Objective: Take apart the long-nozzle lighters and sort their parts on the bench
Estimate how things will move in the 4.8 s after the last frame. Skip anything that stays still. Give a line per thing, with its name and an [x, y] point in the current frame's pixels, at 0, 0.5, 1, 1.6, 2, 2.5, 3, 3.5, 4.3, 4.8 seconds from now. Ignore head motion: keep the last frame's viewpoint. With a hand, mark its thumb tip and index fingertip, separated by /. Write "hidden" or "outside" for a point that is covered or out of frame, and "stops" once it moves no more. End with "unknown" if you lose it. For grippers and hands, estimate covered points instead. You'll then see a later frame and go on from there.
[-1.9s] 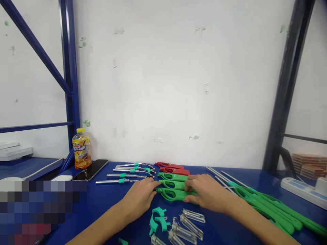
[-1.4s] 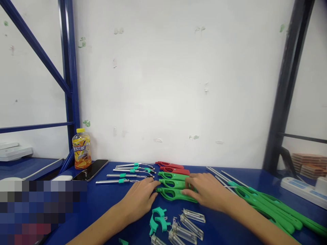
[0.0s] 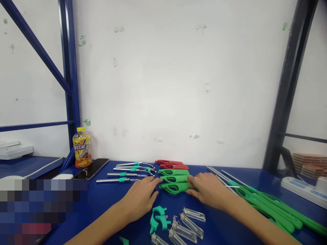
green long-nozzle lighter body: hidden hidden hidden [190, 177] [192, 184] [195, 171] [182, 174] [174, 165] [173, 172] [174, 175]
metal nozzle with teal collar: hidden hidden hidden [173, 173] [168, 182] [162, 163] [159, 175] [122, 179] stops
left hand: [157, 192]/[163, 181] [157, 192]/[163, 181] [157, 190]/[163, 179] [160, 180]/[169, 167] [159, 180]/[159, 183] [145, 161]/[148, 161] [154, 179]/[161, 174] [154, 175]/[155, 173] [154, 179]/[155, 178] [155, 181]/[157, 180]
right hand: [189, 190]/[195, 189] [204, 173]/[207, 176] [214, 176]/[211, 174] [194, 178]/[179, 172] [184, 185]/[180, 183] [195, 173]/[195, 171] [196, 175]/[195, 174] [193, 167]/[190, 158] [196, 155]/[195, 154] [196, 156]/[196, 155]

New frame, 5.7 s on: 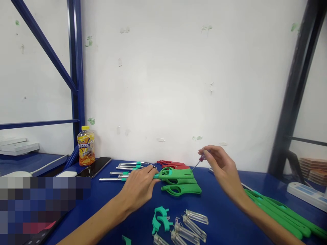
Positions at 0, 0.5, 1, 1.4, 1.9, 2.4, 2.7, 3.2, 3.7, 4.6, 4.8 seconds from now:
green long-nozzle lighter body: [177, 174] [179, 177] [183, 196] [180, 201] [178, 202] [178, 202] [178, 202] [182, 184] [181, 183] [180, 186] [181, 187]
small purple-handled screwdriver: [199, 161] [201, 166] [199, 177] [195, 182] [195, 182] [196, 180] [220, 201] [237, 214] stops
metal nozzle with teal collar: [124, 176] [125, 177] [129, 180] [123, 190] hidden hidden hidden hidden [126, 178] [127, 184] [127, 182]
left hand: [157, 178]/[157, 177] [159, 182]/[160, 180] [163, 195]/[161, 195] [159, 204]/[156, 200] [157, 205]/[153, 203] [157, 205]/[152, 203] [158, 205]/[152, 202] [161, 189]/[162, 187] [160, 186]/[156, 191] [160, 186]/[163, 185] [161, 185]/[162, 186]
right hand: [205, 153]/[204, 151] [205, 155]/[204, 156] [195, 161]/[194, 165] [190, 166]/[189, 169] [189, 168]/[196, 171] [195, 160]/[190, 163] [204, 175]/[203, 179] [187, 184]/[189, 192] [182, 191]/[181, 182] [183, 190]/[182, 184] [182, 194]/[181, 185]

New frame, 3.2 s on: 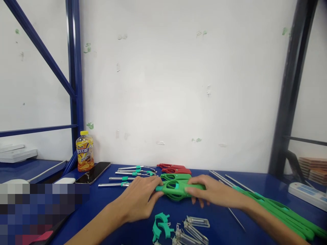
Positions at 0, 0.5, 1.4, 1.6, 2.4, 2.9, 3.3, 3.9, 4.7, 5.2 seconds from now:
green long-nozzle lighter body: [182, 189] [181, 187] [181, 191] [181, 192] [181, 190] [181, 181] [180, 181] [180, 177] [186, 176] [188, 173]
green lighter casing half: hidden hidden hidden hidden hidden [180, 195] [182, 202] [181, 201] [185, 195] [184, 194]
metal nozzle with teal collar: hidden [125, 184] [126, 190] [127, 188] [126, 188] [126, 191] [127, 193] [126, 190] [125, 188] [123, 188]
clear plastic fuel tank: hidden hidden hidden hidden hidden hidden [185, 198] [188, 196] [189, 190] [185, 188]
left hand: [161, 194]/[162, 192] [160, 191]/[156, 196] [160, 190]/[163, 190] [161, 189]/[162, 191] [161, 186]/[162, 187] [163, 193]/[164, 188] [164, 194]/[163, 200] [161, 205]/[163, 199] [158, 194]/[158, 196] [156, 191]/[159, 191]
right hand: [187, 188]/[189, 196] [182, 195]/[181, 185] [183, 194]/[183, 188] [183, 198]/[181, 189] [183, 196]/[180, 187] [185, 185]/[183, 185] [183, 185]/[184, 191] [184, 178]/[185, 190] [188, 169]/[188, 189] [184, 180]/[184, 185]

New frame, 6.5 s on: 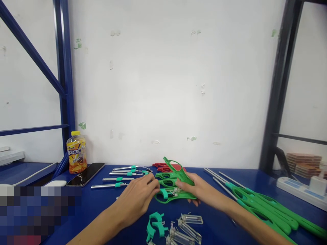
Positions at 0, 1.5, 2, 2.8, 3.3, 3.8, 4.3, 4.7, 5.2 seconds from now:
green long-nozzle lighter body: [179, 174] [181, 171] [181, 171] [181, 170] [188, 163] [187, 164] [187, 165] stops
green lighter casing half: [178, 195] [178, 194] [178, 193] [178, 191] [180, 181] [179, 182] stops
metal nozzle with teal collar: [119, 198] hidden hidden [116, 191] [139, 186] [139, 186] [139, 187] [140, 193] [136, 192]
teal plastic trigger: [163, 193] hidden [151, 200] stops
clear plastic fuel tank: [178, 190] [179, 188] [178, 187] [178, 184] [182, 175] [182, 176] [182, 177] stops
left hand: [158, 188]/[158, 193] [156, 188]/[156, 192] [155, 183]/[156, 187] [154, 178]/[155, 184] [143, 170]/[143, 177] [141, 178]/[139, 186] [138, 181]/[137, 187] [135, 192]/[135, 196] [129, 189]/[132, 193]
right hand: [176, 181]/[174, 183] [177, 180]/[180, 187] [176, 178]/[176, 182] [177, 177]/[179, 184] [182, 168]/[184, 175] [181, 170]/[184, 177] stops

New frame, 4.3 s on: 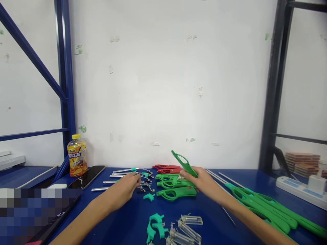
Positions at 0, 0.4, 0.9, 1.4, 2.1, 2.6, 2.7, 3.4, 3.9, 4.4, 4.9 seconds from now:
green long-nozzle lighter body: [186, 166] [186, 167] [184, 167] [176, 177] [174, 182] [173, 183] [173, 183] [172, 188] [177, 176] [175, 178] [172, 185]
green lighter casing half: [179, 183] [178, 183] [178, 185] [175, 199] [173, 203] [171, 202] [171, 202] [170, 205] [172, 187] [172, 195] [170, 196]
metal nozzle with teal collar: [139, 189] [140, 194] [136, 193] [111, 198] stops
clear plastic fuel tank: [181, 178] [182, 178] [180, 180] [174, 193] [171, 195] [170, 194] [170, 194] [169, 195] [171, 192] [173, 189] [171, 195]
left hand: [138, 183]/[138, 189] [135, 193]/[135, 198] [130, 191]/[132, 195] [163, 195]/[165, 196] [164, 195]/[167, 197] [157, 195]/[165, 198] [155, 195]/[164, 198] [149, 197]/[164, 196] [163, 203]/[164, 209] [165, 200]/[170, 181] [162, 197]/[165, 188]
right hand: [180, 172]/[183, 179] [180, 172]/[182, 179] [180, 172]/[181, 177] [173, 186]/[173, 183] [171, 189]/[175, 194] [171, 190]/[173, 192] [171, 191]/[173, 193] [171, 196]/[170, 195] [177, 181]/[178, 182] [173, 184]/[171, 185] [172, 194]/[175, 195]

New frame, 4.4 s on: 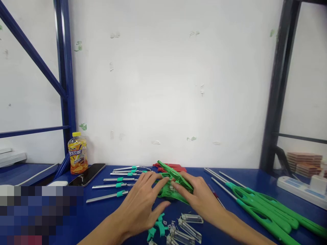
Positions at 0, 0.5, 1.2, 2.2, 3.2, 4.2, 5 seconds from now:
green long-nozzle lighter body: [176, 176] [172, 184] [168, 212] [171, 178] [173, 182] [177, 187] [185, 201]
green lighter casing half: [173, 193] [171, 194] [159, 171] [156, 180] [156, 183] [172, 193] [182, 205]
clear plastic fuel tank: [174, 187] [172, 193] [170, 201] [171, 215] stops
left hand: [166, 199]/[170, 180] [163, 195]/[166, 186] [151, 179]/[152, 170] [156, 184]/[155, 160] [160, 194]/[160, 165] [160, 188]/[162, 169] [158, 188]/[164, 177]
right hand: [174, 182]/[172, 184] [173, 193]/[175, 193] [176, 209]/[168, 207] [178, 183]/[177, 174] [176, 190]/[174, 179] [182, 196]/[181, 185] [194, 211]/[195, 196]

